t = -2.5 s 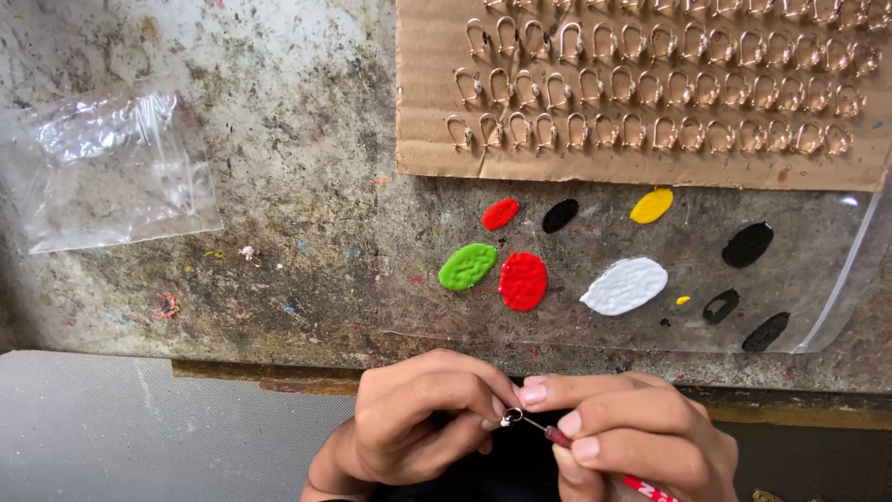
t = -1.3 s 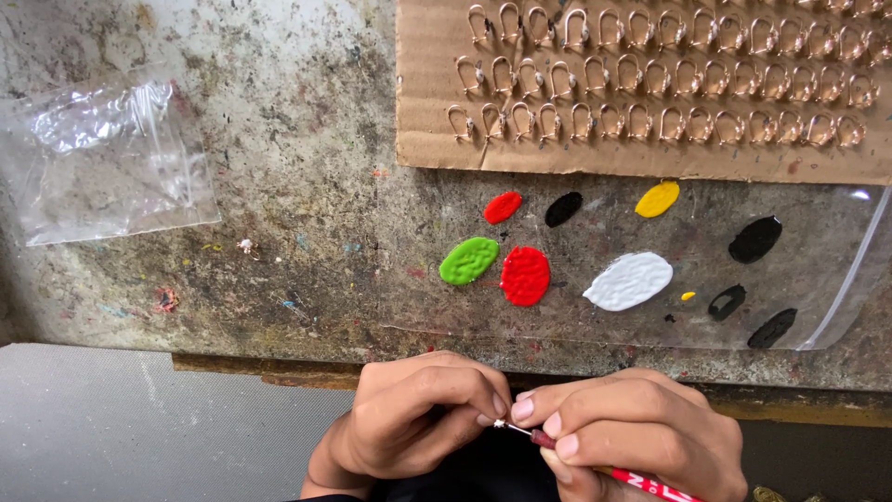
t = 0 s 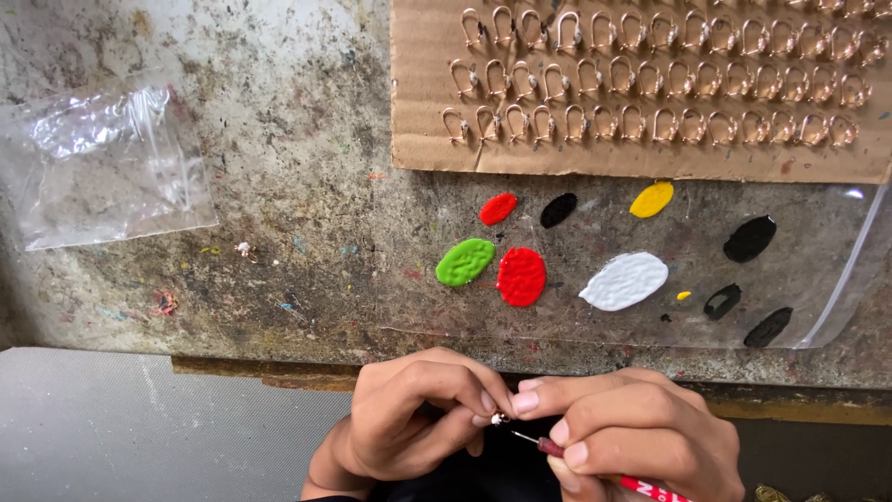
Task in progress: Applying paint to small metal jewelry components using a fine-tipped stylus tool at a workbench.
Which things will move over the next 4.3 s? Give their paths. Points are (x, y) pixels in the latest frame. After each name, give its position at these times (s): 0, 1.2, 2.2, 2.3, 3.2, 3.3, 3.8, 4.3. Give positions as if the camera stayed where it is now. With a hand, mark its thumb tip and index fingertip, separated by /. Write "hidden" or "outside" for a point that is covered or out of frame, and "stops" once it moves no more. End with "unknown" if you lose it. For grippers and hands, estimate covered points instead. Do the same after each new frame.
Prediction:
red fine-tipped stylus: (599, 471) (594, 468) (593, 462) (593, 461) (594, 463) (595, 464) (612, 470) (596, 449)
left hand: (484, 407)/(480, 406) (483, 400)/(480, 407) (486, 401)/(484, 408) (486, 401)/(484, 408) (488, 399)/(485, 409) (488, 399)/(485, 409) (491, 409)/(487, 416) (499, 418)/(489, 420)
right hand: (555, 458)/(574, 457) (552, 460)/(564, 456) (558, 456)/(568, 449) (556, 452)/(568, 449) (560, 455)/(569, 451) (558, 456)/(568, 449) (558, 447)/(576, 446) (533, 404)/(525, 407)

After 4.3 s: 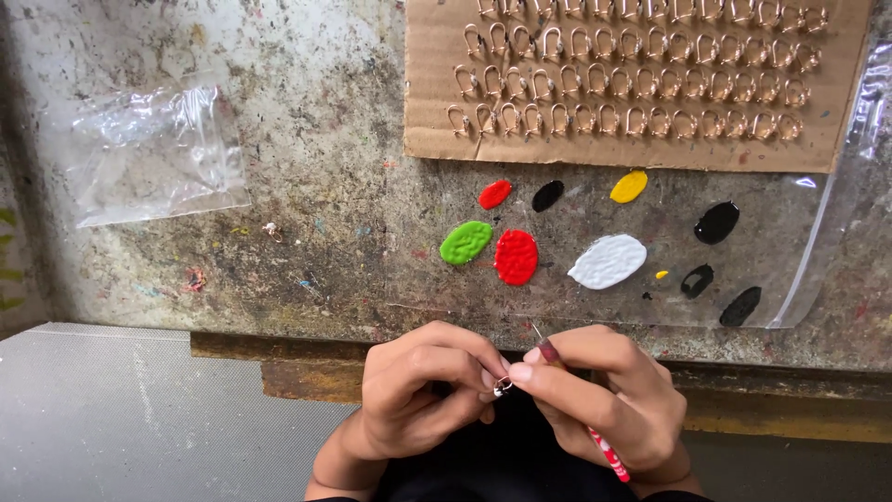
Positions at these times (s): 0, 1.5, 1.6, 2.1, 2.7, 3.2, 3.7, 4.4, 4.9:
red fine-tipped stylus: (581, 409) (605, 414) (608, 419) (712, 477) (738, 431) (730, 432) (736, 433) (739, 429) (745, 429)
small rose-gold earring clasp: (502, 386) (512, 405) (513, 405) (520, 394) (526, 425) (692, 168) outside outside outside
left hand: (493, 379)/(484, 380) (509, 394)/(506, 395) (510, 392)/(504, 392) (511, 383)/(506, 385) (498, 433)/(495, 415) outside outside outside outside
right hand: (524, 373)/(517, 371) (546, 377)/(541, 368) (549, 384)/(547, 374) (672, 466)/(680, 446) (715, 424)/(714, 419) (707, 420)/(703, 416) (715, 411)/(710, 410) (718, 408)/(715, 405) (722, 405)/(720, 408)

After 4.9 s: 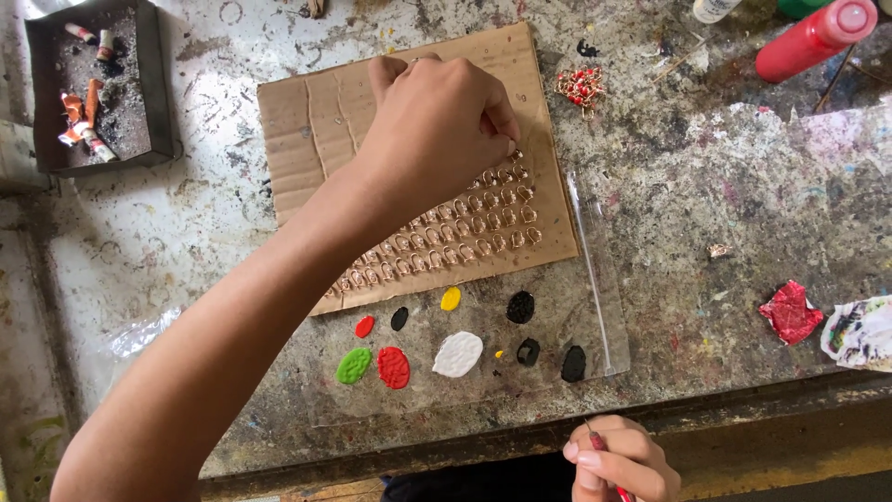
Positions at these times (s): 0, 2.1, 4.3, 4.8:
red fine-tipped stylus: (609, 466) (623, 465) (628, 440) (456, 493)
small rose-gold earring clasp: (215, 390) (215, 390) (405, 496) (375, 461)
right hand: (591, 448)/(584, 451) (599, 444)/(611, 441) (601, 419)/(620, 426) outside/(440, 494)

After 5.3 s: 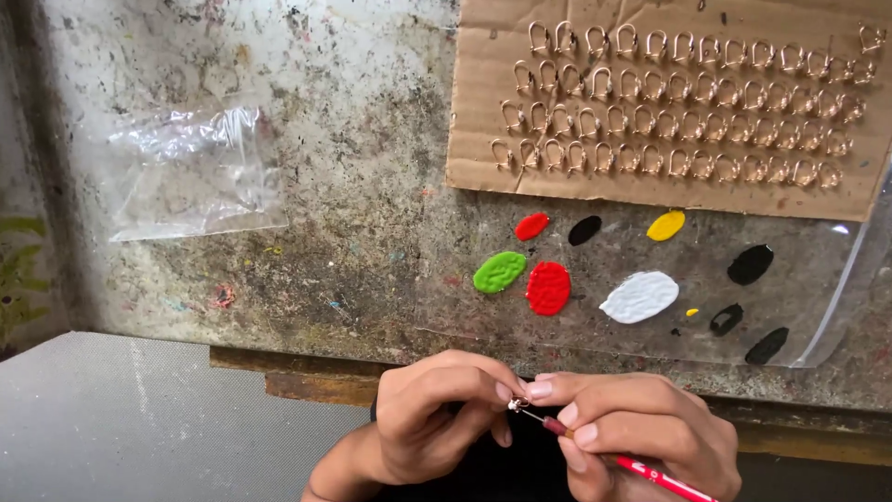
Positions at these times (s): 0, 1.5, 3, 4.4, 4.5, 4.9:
red fine-tipped stylus: (617, 457) (607, 451) (594, 453) stops
small rose-gold earring clasp: (517, 404) (520, 406) (512, 420) stops
right hand: (573, 435)/(583, 431) (567, 438)/(580, 434) (559, 453)/(580, 441) stops

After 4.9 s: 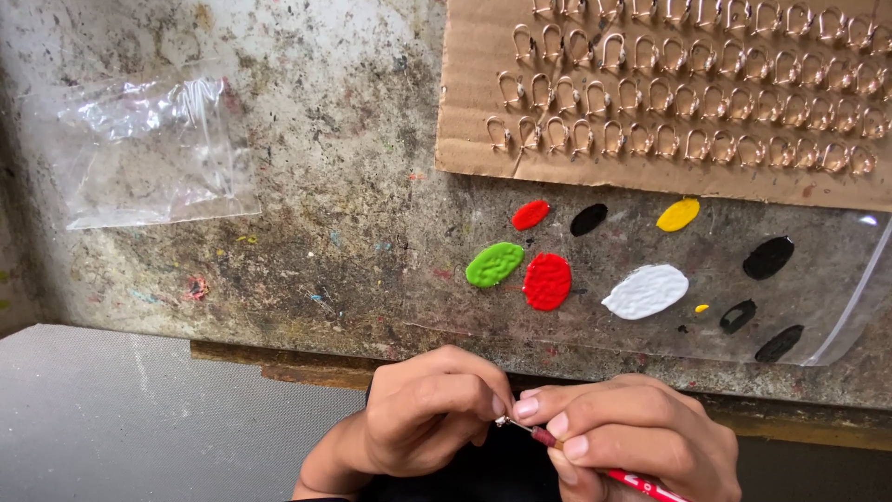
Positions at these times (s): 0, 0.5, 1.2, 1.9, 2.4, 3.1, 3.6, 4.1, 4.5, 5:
red fine-tipped stylus: (595, 464) (594, 462) (595, 460) (593, 459) (592, 458) (593, 459) (593, 460) (613, 471) (621, 474) (624, 479)
left hand: (487, 404)/(493, 407) (490, 403)/(495, 407) (492, 404)/(497, 405) (492, 402)/(497, 405) (494, 404)/(498, 405) (496, 403)/(498, 406) (494, 404)/(498, 406) (493, 413)/(492, 408) (496, 417)/(488, 421) (510, 429)/(490, 432)
right hand: (556, 459)/(571, 451) (555, 455)/(572, 449) (554, 456)/(573, 449) (556, 453)/(575, 448) (553, 448)/(571, 446) (552, 446)/(573, 447) (548, 443)/(574, 450) (582, 470)/(606, 458) (578, 480)/(582, 464) (578, 483)/(582, 466)

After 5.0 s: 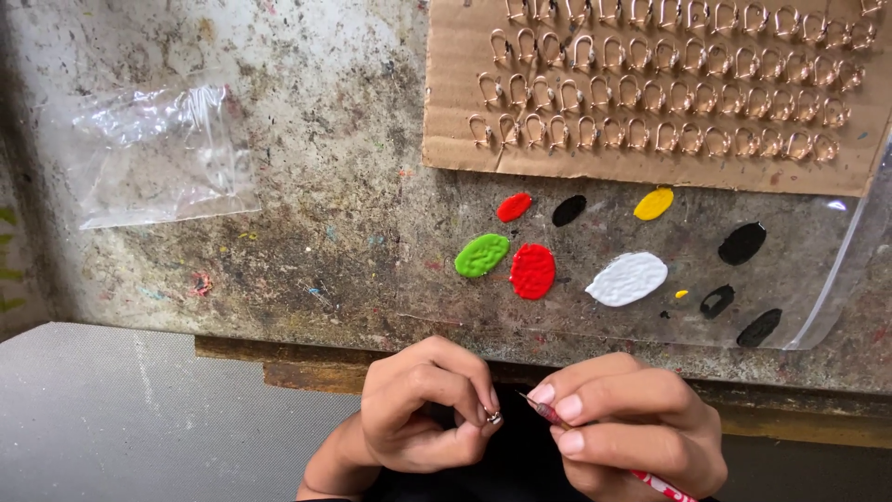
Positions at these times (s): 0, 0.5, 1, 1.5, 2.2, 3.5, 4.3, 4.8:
red fine-tipped stylus: (606, 452) (614, 459) (615, 471) (590, 451) (579, 448) (581, 447) (576, 443) (575, 442)
left hand: (500, 411)/(480, 413) (485, 419)/(490, 420) (488, 402)/(487, 400) (482, 400)/(487, 391) stops
right hand: (564, 457)/(567, 441) (572, 467)/(571, 446) (563, 462)/(571, 451) (544, 440)/(556, 435) stops

